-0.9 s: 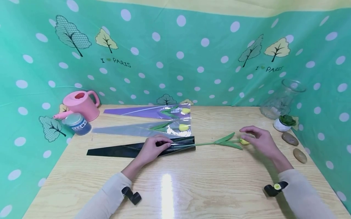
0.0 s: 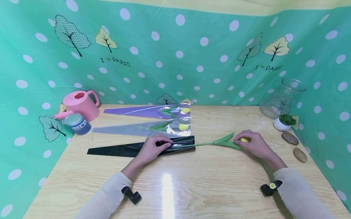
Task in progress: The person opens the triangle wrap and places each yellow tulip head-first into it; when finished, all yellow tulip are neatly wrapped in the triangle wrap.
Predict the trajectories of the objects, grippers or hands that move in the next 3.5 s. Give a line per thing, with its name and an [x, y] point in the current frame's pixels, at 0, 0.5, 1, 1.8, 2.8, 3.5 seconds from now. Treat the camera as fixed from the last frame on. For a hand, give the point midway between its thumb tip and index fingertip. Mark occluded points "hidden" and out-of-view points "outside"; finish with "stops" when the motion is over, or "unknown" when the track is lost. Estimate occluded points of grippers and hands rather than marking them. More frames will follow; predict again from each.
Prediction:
yellow tulip with green stem: [210, 144] [200, 144] [188, 146] [182, 148] [177, 148] [168, 148]
right hand: [233, 142] [223, 144] [209, 146] [211, 146] [211, 147] [198, 147]

